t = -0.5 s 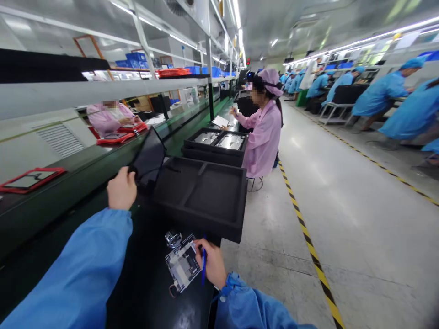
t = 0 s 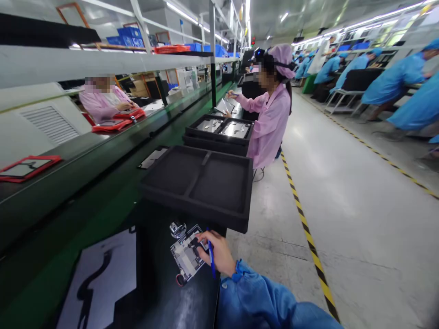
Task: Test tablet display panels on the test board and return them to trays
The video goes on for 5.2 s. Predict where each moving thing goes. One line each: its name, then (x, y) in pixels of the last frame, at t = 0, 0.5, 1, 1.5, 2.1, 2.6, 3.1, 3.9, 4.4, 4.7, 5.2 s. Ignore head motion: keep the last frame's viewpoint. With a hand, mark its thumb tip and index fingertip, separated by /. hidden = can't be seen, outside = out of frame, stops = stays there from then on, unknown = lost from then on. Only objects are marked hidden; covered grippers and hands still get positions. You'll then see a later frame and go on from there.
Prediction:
blue pen: (212, 259) (203, 262) (177, 275) (162, 284) (152, 267) (138, 259) (189, 247) (193, 252) stops
tablet display panel with ribbon cable: (141, 208) (129, 281) (120, 279) (119, 275) (121, 276) (111, 295) (128, 281) (137, 277) stops
right hand: (201, 250)/(198, 244) (189, 279)/(186, 251) (150, 273)/(155, 271) (133, 296)/(150, 297) (128, 269)/(139, 266) (112, 275)/(124, 264) (176, 243)/(173, 242) (181, 245)/(177, 245) (181, 246)/(177, 245) (182, 250)/(176, 246) (182, 250)/(176, 246)

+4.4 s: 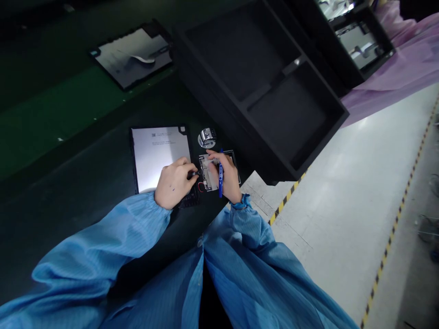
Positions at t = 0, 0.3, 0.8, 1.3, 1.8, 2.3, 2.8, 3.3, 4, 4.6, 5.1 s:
blue pen: (221, 175) (219, 176) (219, 176) (220, 175) (219, 176) (220, 175) (220, 175) (220, 175) (217, 174) (206, 188) (224, 180)
tablet display panel with ribbon cable: (163, 165) (162, 167) (162, 166) (162, 166) (162, 166) (163, 166) (162, 166) (163, 166) (162, 167) (164, 169) (197, 149)
left hand: (195, 173)/(196, 173) (195, 174)/(198, 173) (196, 172)/(199, 172) (195, 173)/(199, 172) (195, 173)/(198, 171) (197, 173)/(199, 172) (196, 172)/(199, 171) (198, 171)/(200, 171) (198, 173)/(201, 172) (125, 190)/(125, 176) (158, 167)/(180, 159)
right hand: (212, 164)/(208, 160) (210, 167)/(206, 161) (210, 167)/(207, 160) (210, 167)/(207, 161) (211, 167)/(207, 160) (211, 166)/(207, 160) (211, 166)/(208, 159) (211, 166)/(208, 159) (205, 165)/(208, 156) (196, 209)/(187, 165) (202, 186)/(213, 127)

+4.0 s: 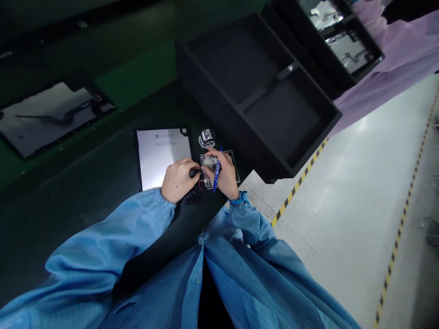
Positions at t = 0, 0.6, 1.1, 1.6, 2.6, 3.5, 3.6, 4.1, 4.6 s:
blue pen: (217, 172) (207, 186) (223, 173) (205, 188) (235, 168) (206, 168) (202, 169) (196, 178) (211, 140)
tablet display panel with ribbon cable: (165, 165) (167, 167) (198, 145) (157, 175) (162, 173) (166, 165) (167, 165) (159, 171) (166, 179)
left hand: (198, 171)/(201, 171) (131, 186)/(131, 174) (164, 160)/(183, 155) (133, 164)/(127, 158) (124, 168)/(122, 158) (128, 155)/(153, 149) (128, 155)/(153, 149) (124, 163)/(145, 162) (135, 173)/(139, 173)
right hand: (205, 164)/(208, 155) (197, 206)/(188, 163) (203, 178)/(212, 126) (189, 175)/(193, 145) (230, 155)/(225, 156) (190, 167)/(201, 137) (185, 167)/(199, 136) (180, 174)/(194, 140) (191, 122)/(198, 131)

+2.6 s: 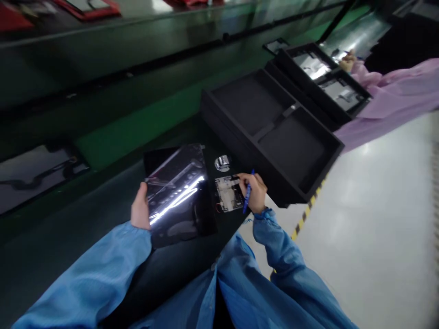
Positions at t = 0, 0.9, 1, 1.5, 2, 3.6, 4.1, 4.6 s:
blue pen: (248, 192) (224, 192) (221, 192) (215, 201) (230, 167) (222, 150) (215, 145) (208, 148)
tablet display panel with ribbon cable: (180, 194) (187, 187) (187, 187) (181, 193) (187, 201) (185, 198) (190, 193) (187, 190)
left hand: (150, 188)/(148, 179) (154, 177)/(176, 172) (154, 177)/(175, 171) (149, 184)/(168, 184) (158, 193)/(162, 193) unknown
right hand: (243, 179)/(238, 180) (210, 190)/(220, 164) (205, 190)/(218, 163) (201, 196)/(215, 167) (215, 152)/(218, 159) (203, 147)/(200, 118) (200, 137)/(194, 129) (193, 146)/(190, 126)

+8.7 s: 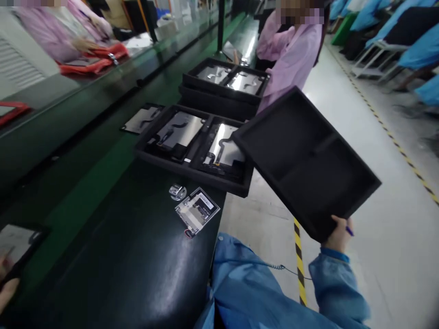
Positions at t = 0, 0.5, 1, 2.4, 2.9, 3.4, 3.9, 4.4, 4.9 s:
blue pen: (347, 228) (306, 202) (273, 180) hidden hidden (215, 231) (203, 230) (175, 244) (171, 245)
black foam tray: (307, 163) (264, 210) stops
tablet display panel with ribbon cable: (225, 148) (225, 148) (225, 148) hidden hidden (152, 232) (148, 228) (149, 221) (149, 217)

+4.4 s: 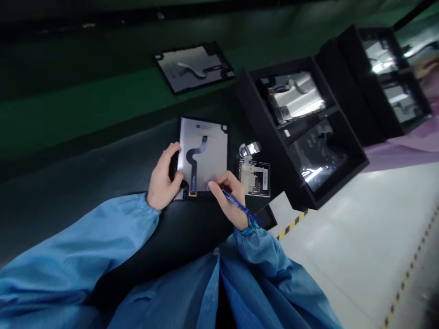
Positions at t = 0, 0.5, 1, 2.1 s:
blue pen: (239, 205) (229, 200) (240, 186) (273, 182)
left hand: (179, 171)/(179, 145) (176, 171)/(180, 146) (177, 172)/(180, 147) (238, 173)/(233, 166)
right hand: (210, 181)/(216, 188) (201, 181)/(211, 194) (214, 165)/(222, 173) (259, 163)/(258, 169)

